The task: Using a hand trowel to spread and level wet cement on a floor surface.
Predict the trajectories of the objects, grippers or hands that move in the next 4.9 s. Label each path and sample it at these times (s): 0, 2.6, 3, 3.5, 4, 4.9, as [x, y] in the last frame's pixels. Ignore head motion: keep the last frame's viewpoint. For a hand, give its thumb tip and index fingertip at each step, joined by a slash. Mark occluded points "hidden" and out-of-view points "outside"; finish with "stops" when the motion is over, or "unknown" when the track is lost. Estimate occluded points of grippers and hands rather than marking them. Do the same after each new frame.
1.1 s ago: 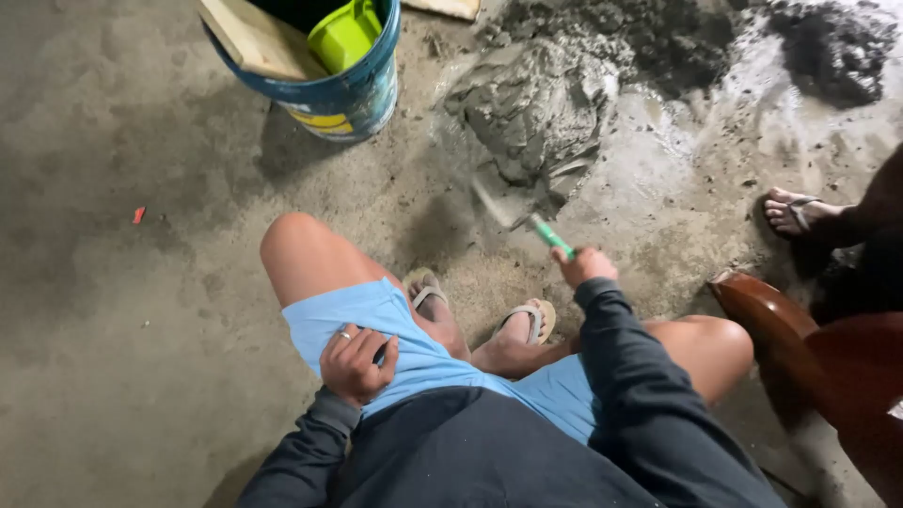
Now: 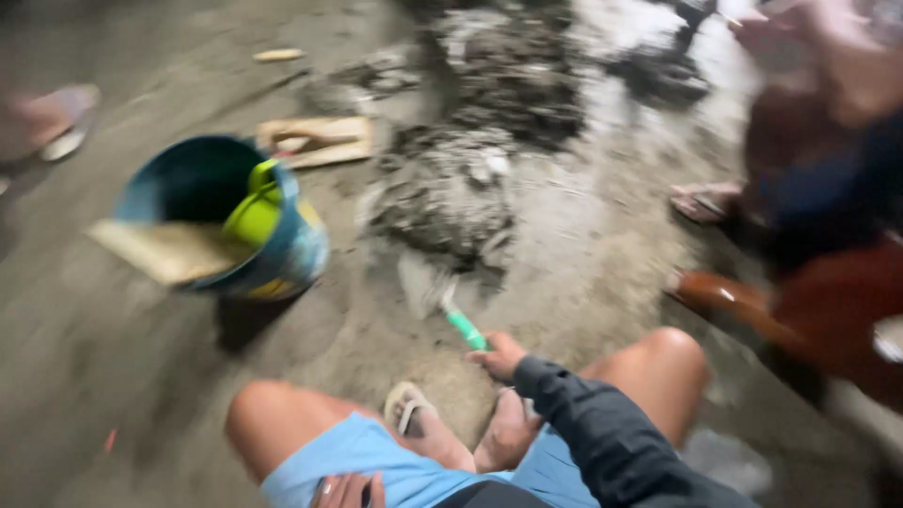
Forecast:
hand trowel with green handle: [447, 308] [470, 295] [463, 282] [460, 299] [447, 283] [436, 341]
right hand: [467, 358]/[481, 358] [494, 334]/[516, 331] [478, 317]/[502, 329] [482, 333]/[503, 339] [472, 320]/[486, 316] [454, 371]/[480, 372]

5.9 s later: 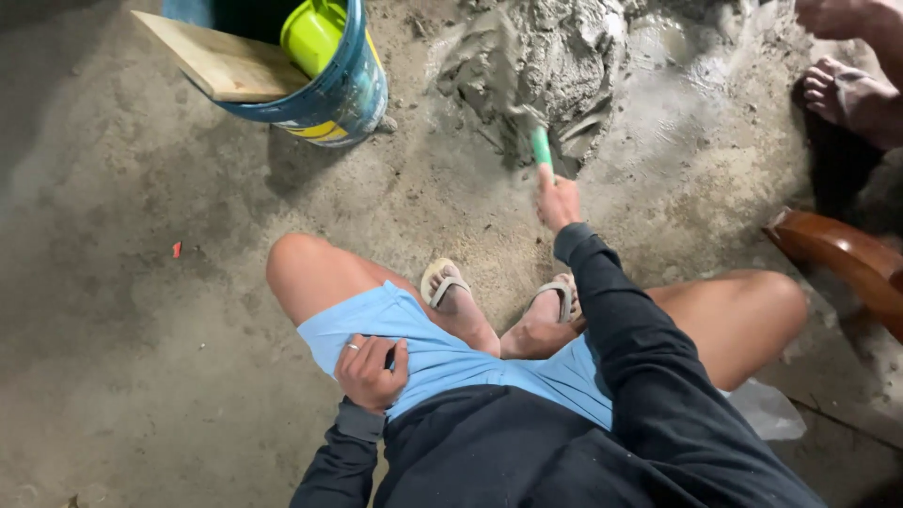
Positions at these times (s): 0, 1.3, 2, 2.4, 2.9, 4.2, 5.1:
hand trowel with green handle: [536, 127] [438, 173] [444, 160] [475, 144] [414, 188] [561, 110] [539, 176]
right hand: [541, 167]/[539, 192] [453, 208]/[452, 228] [458, 188]/[461, 215] [478, 176]/[490, 201] [427, 222]/[436, 248] [584, 140]/[605, 163] [562, 205]/[585, 217]

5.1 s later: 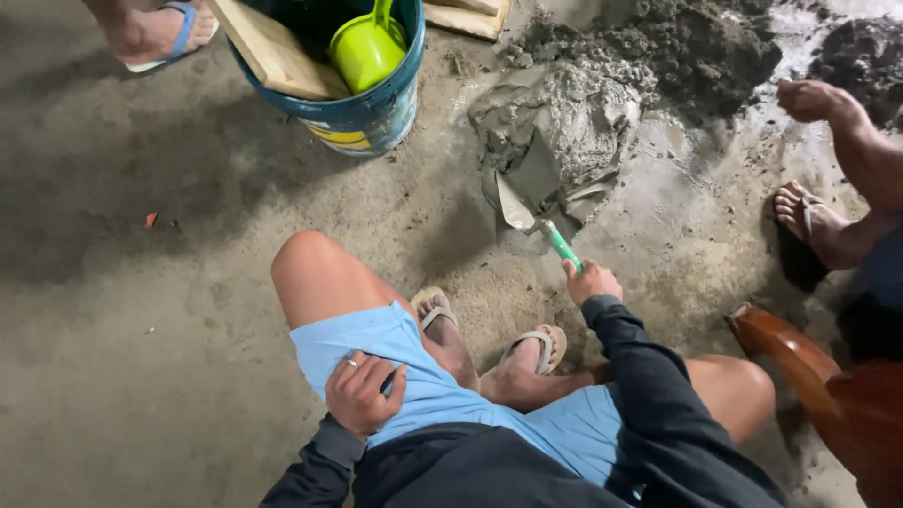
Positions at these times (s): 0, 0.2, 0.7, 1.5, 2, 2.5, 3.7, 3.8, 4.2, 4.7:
hand trowel with green handle: [547, 227] [522, 235] [533, 209] [570, 159] [547, 195] [524, 207] [522, 247] [536, 237] [527, 203] [560, 179]
left hand: [403, 372]/[398, 366] [403, 370]/[397, 367] [403, 369]/[389, 383] [403, 368]/[398, 367] [399, 373]/[383, 386] [401, 371]/[386, 385] [406, 372]/[399, 370] [405, 369]/[398, 366] [398, 368]/[389, 376] [398, 369]/[390, 373]
right hand: [566, 260]/[582, 275] [544, 283]/[556, 274] [540, 253]/[559, 252] [553, 225]/[563, 236] [555, 235]/[571, 245] [537, 248]/[538, 263] [544, 280]/[560, 288] [556, 273]/[571, 282] [537, 236]/[555, 247] [571, 220]/[553, 244]

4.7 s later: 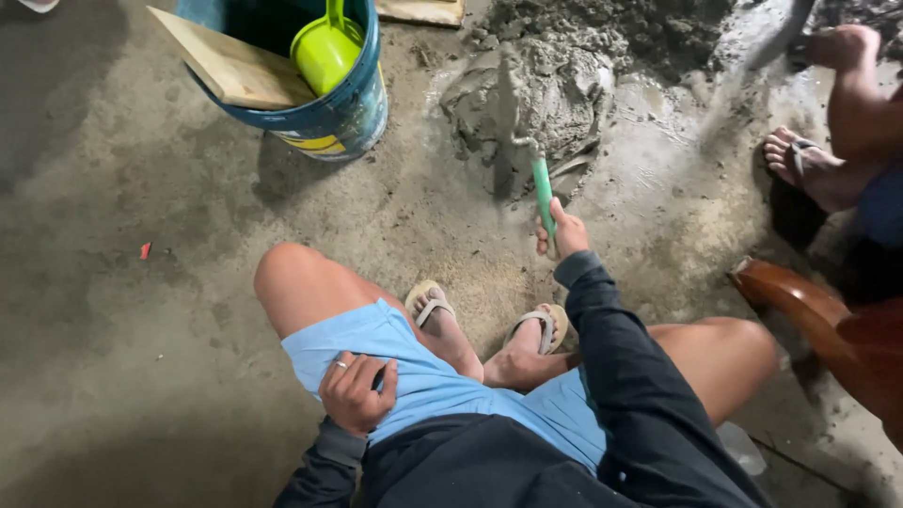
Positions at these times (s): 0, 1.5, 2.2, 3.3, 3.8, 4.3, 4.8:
hand trowel with green handle: [538, 157] [469, 181] [474, 169] [544, 140] [551, 174] [562, 207] [541, 205]
right hand: [554, 197]/[539, 223] [485, 223]/[490, 243] [485, 205]/[498, 221] [555, 189]/[539, 217] [589, 202]/[614, 223] [575, 240]/[593, 253] [569, 233]/[589, 244]

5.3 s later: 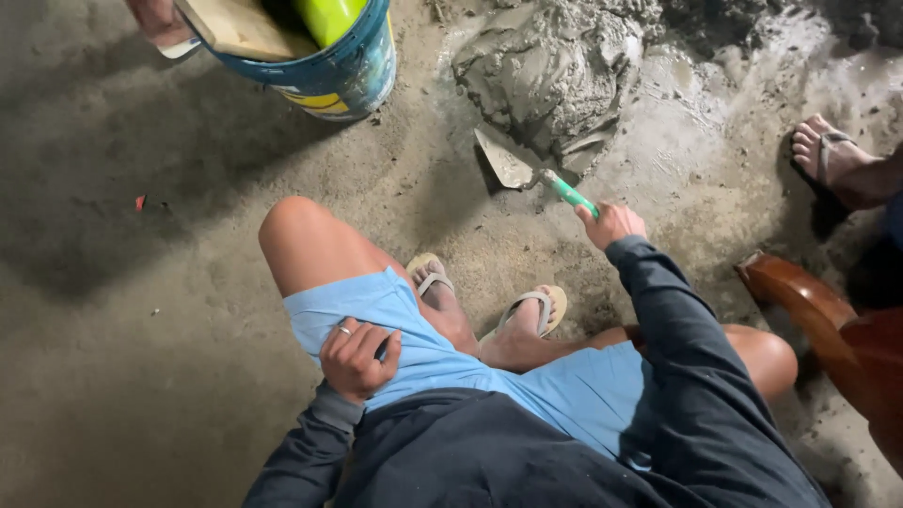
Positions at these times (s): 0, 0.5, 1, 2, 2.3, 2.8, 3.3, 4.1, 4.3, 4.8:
hand trowel with green handle: [549, 176] [558, 220] [538, 164] [562, 144] [559, 139] [545, 147] [533, 166] [512, 157] [514, 156] [565, 177]
right hand: [576, 208]/[597, 223] [591, 248]/[612, 251] [559, 199]/[581, 202] [574, 187]/[572, 223] [577, 188]/[581, 207] [566, 183]/[587, 195] [556, 204]/[575, 216] [531, 202]/[548, 203] [540, 206]/[561, 203] [574, 216]/[574, 242]

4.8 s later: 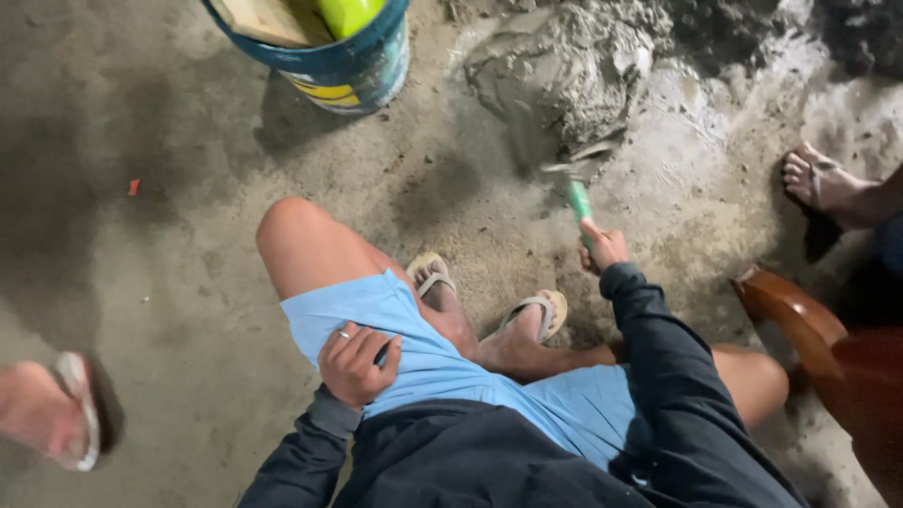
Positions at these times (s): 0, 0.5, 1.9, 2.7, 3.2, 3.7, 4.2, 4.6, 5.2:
hand trowel with green handle: [574, 181] [549, 176] [494, 146] [574, 210] [632, 231] [587, 244] [569, 193] [539, 148] [545, 239]
left hand: [402, 339]/[386, 351] [401, 336]/[387, 350] [398, 334]/[385, 346] [412, 345]/[396, 352] [418, 342]/[402, 347] [416, 340]/[400, 347] [394, 346]/[386, 343] [409, 336]/[398, 339] [408, 340]/[400, 336]
right hand: [581, 220]/[581, 246] [568, 221]/[579, 225] [499, 187]/[489, 200] [605, 244]/[600, 261] [641, 286]/[647, 288] [558, 267]/[556, 280] [530, 217]/[539, 222] [498, 173]/[519, 176] [506, 254]/[511, 257]

